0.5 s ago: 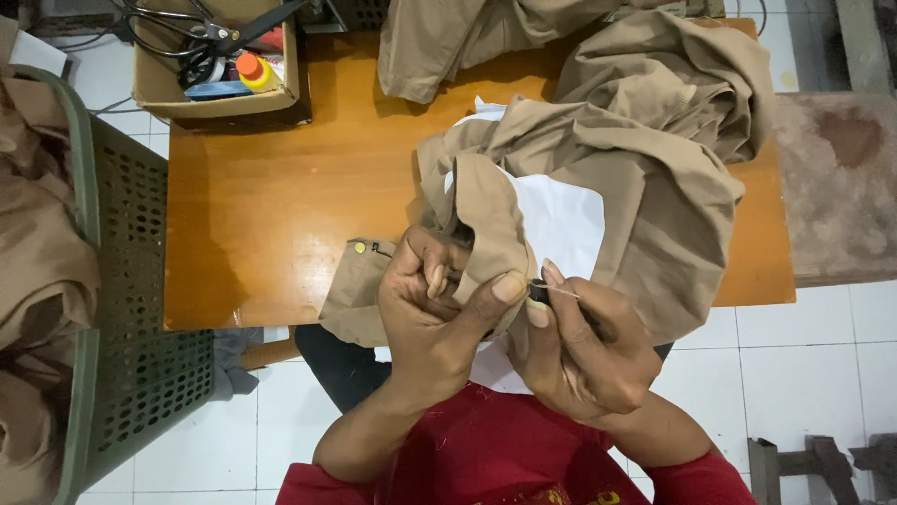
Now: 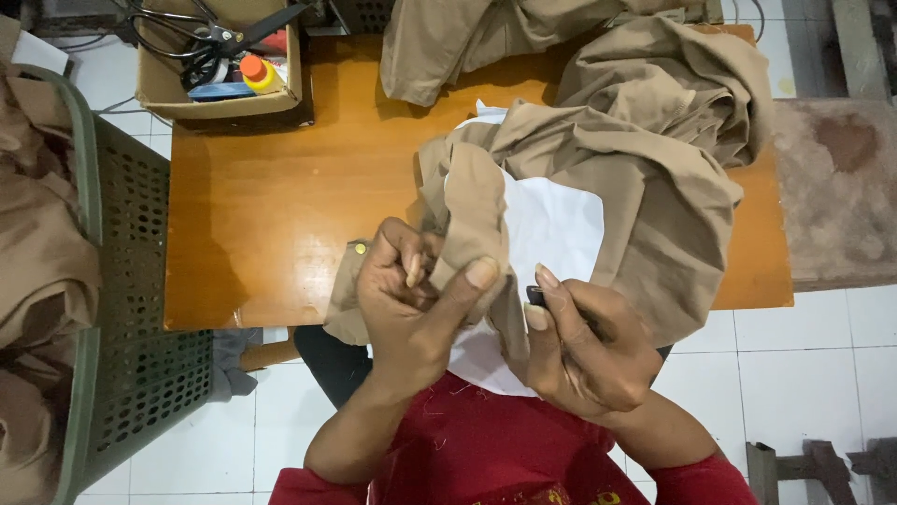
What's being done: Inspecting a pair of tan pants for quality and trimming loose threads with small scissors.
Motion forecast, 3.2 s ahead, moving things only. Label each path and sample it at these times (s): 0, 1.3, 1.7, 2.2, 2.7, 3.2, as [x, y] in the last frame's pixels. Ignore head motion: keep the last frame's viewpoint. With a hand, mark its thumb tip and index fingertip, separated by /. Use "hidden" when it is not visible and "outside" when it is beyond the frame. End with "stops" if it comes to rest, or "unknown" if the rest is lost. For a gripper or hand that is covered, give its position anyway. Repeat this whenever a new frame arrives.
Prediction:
tan pants with white pocket lining: [575, 217] [559, 252] [557, 253] [552, 251] [558, 245] [556, 240]
small black thread snips: [538, 296] [472, 192] [461, 208] [516, 195] [569, 237] [565, 273]
left hand: [483, 272]/[430, 280] [384, 242]/[347, 216] [382, 258]/[353, 231] [366, 247]/[366, 231] [444, 287]/[447, 275] [439, 287]/[437, 291]
right hand: [541, 309]/[548, 286] [423, 197]/[422, 188] [423, 218]/[410, 207] [485, 193]/[476, 183] [518, 236]/[523, 228] [507, 279]/[505, 241]

